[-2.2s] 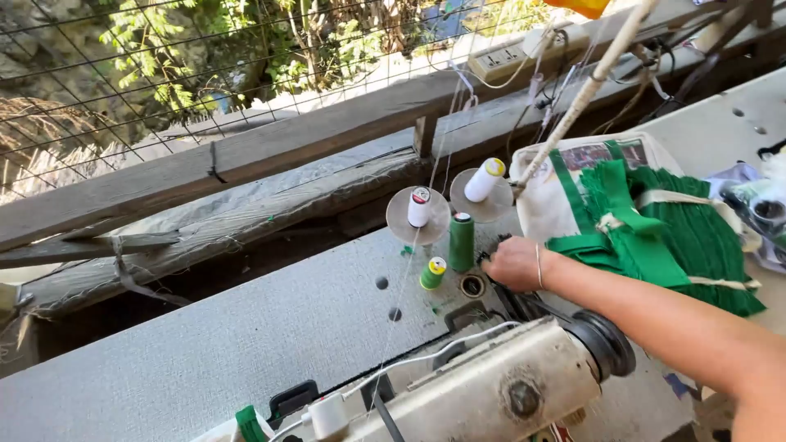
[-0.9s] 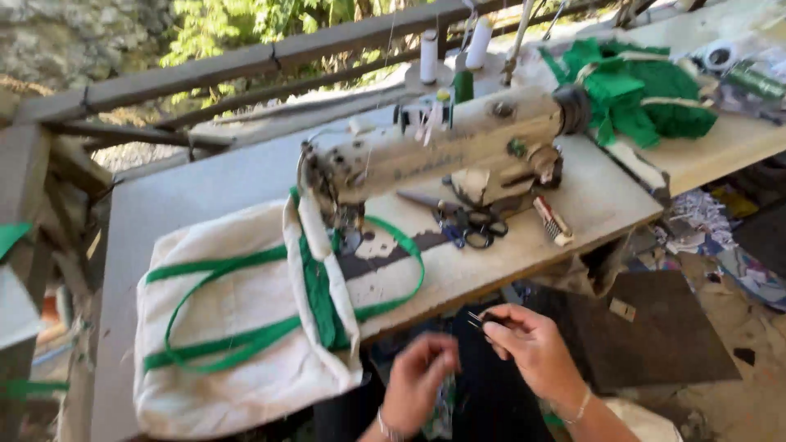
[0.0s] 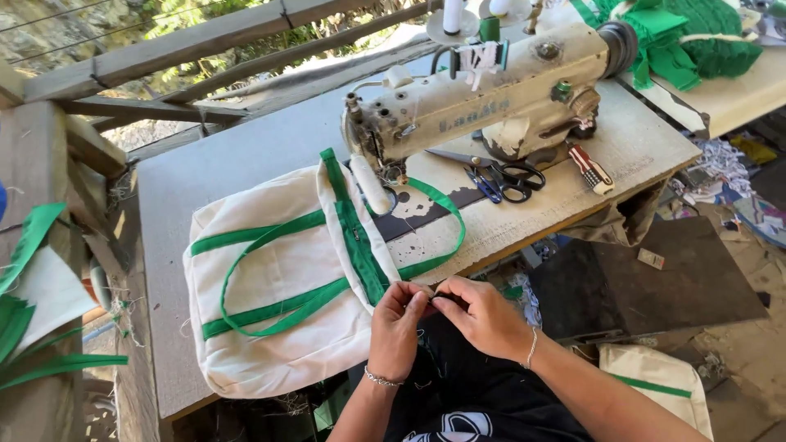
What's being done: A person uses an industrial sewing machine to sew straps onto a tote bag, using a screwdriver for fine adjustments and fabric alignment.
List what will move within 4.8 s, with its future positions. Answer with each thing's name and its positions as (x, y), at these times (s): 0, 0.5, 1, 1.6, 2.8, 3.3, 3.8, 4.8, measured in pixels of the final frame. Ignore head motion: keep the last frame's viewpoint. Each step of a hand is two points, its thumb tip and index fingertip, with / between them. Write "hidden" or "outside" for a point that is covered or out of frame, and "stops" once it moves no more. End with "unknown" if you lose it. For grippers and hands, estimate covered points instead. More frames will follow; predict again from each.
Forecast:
small metal presser foot: (440, 298) (487, 288) (549, 326) (553, 385) hidden (477, 222) (526, 222) hidden
left hand: (425, 292)/(428, 296) (476, 279)/(482, 285) (543, 321)/(540, 326) (535, 390)/(543, 394) (506, 334)/(488, 342) (435, 252)/(440, 268) (431, 248)/(432, 270) (438, 276)/(437, 281)
right hand: (437, 302)/(438, 305) (491, 291)/(488, 294) (548, 330)/(555, 331) (558, 390)/(569, 384) (511, 330)/(516, 327) (481, 219)/(479, 233) (536, 228)/(532, 225) (449, 279)/(441, 276)

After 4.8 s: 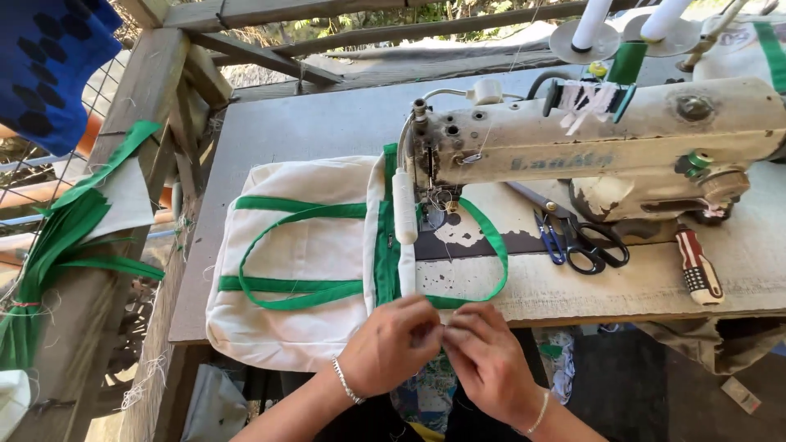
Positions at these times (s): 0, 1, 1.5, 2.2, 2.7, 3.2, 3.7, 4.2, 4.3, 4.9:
flag-patterned screwdriver: (695, 260) (749, 330) (530, 227) (530, 210) (527, 206) (526, 202) (526, 198) (541, 200) (537, 201) (530, 205)
left hand: (437, 329)/(433, 335) (413, 221)/(411, 215) (438, 211)/(411, 216) (437, 207)/(423, 203) (436, 208)/(423, 201) (437, 208)/(422, 206) (432, 209)/(422, 200) (430, 210)/(417, 205) (430, 210)/(413, 184) (426, 216)/(419, 208)
right hand: (444, 339)/(439, 331) (757, 376)/(752, 347) (527, 241)/(533, 241) (531, 215)/(520, 210) (530, 210)/(526, 219) (529, 201)/(521, 196) (523, 202)/(529, 201) (522, 208)/(525, 205) (520, 208)/(517, 203) (507, 209)/(506, 210)

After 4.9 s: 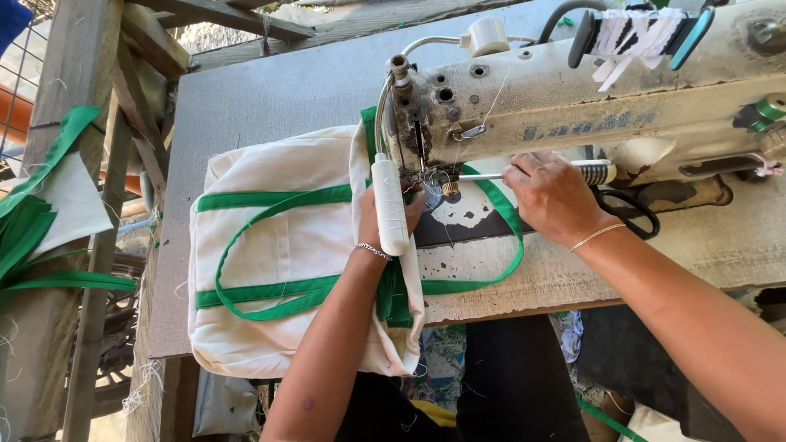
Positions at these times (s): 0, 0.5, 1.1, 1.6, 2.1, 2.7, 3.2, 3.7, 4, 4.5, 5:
left hand: (420, 196)/(411, 187) (419, 215)/(424, 210) (422, 194)/(413, 194) (422, 186)/(416, 185) (417, 190)/(411, 188) (413, 190)/(417, 190) (413, 190)/(416, 189) (420, 191)/(417, 189) (423, 190)/(419, 190) (417, 188)/(413, 192) (415, 192)/(417, 193)

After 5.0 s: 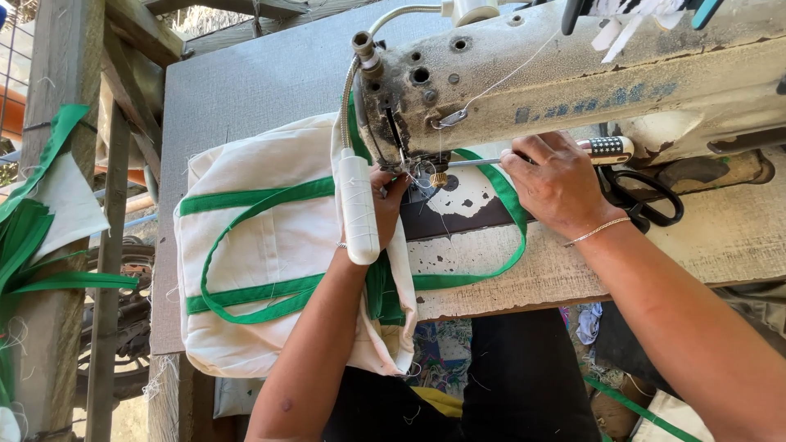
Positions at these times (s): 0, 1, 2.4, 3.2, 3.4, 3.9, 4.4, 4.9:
flag-patterned screwdriver: (550, 155) (549, 157) (568, 149) (566, 158) (569, 155) (571, 156) (570, 156) (564, 148)
left hand: (408, 179)/(410, 180) (392, 193)/(375, 179) (390, 180)/(379, 167) (368, 202)/(363, 205) (370, 198)/(361, 201) (368, 204)/(361, 203) (369, 205)/(363, 199) (386, 194)/(377, 188)
right hand: (511, 161)/(508, 165) (518, 167)/(507, 172) (499, 165)/(498, 167) (492, 168)/(489, 169) (495, 167)/(493, 169) (496, 166)/(495, 173) (497, 166)/(499, 176) (490, 165)/(503, 178)

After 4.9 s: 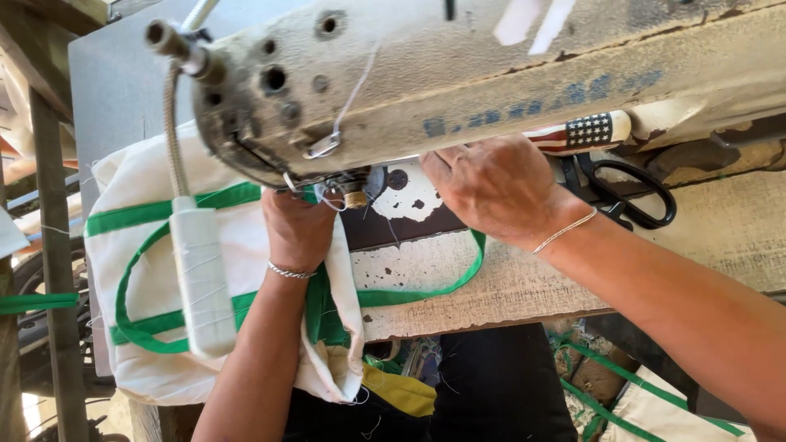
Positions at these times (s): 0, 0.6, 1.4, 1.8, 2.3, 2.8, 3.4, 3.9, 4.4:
flag-patterned screwdriver: (528, 141) (449, 168) (480, 170) (479, 159) (488, 166) (476, 170) (474, 167) (485, 163) (491, 154)
left hand: (331, 191)/(319, 186) (345, 179)/(308, 152) (344, 155)/(299, 158) (368, 155)/(323, 151) (357, 180)/(310, 157) (378, 179)/(388, 168) (369, 160)/(371, 159) (373, 161)/(374, 156) (357, 178)/(360, 176)
right hand: (436, 165)/(454, 179) (406, 170)/(424, 196) (418, 164)/(433, 176) (414, 164)/(422, 172) (416, 161)/(426, 172) (402, 164)/(414, 175) (402, 162)/(412, 168) (435, 165)/(444, 163) (502, 163)/(558, 150)

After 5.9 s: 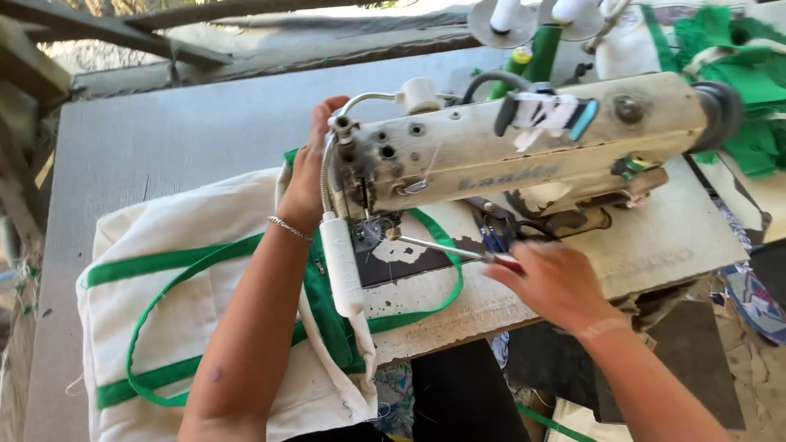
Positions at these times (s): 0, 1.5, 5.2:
flag-patterned screwdriver: (504, 260) (639, 271) (639, 271)
white tote bag with green straps: (209, 313) (236, 317) (243, 329)
left hand: (325, 104)/(358, 96) (350, 256)/(342, 233) unknown
right hand: (494, 274)/(534, 280) (384, 251)/(383, 231) unknown

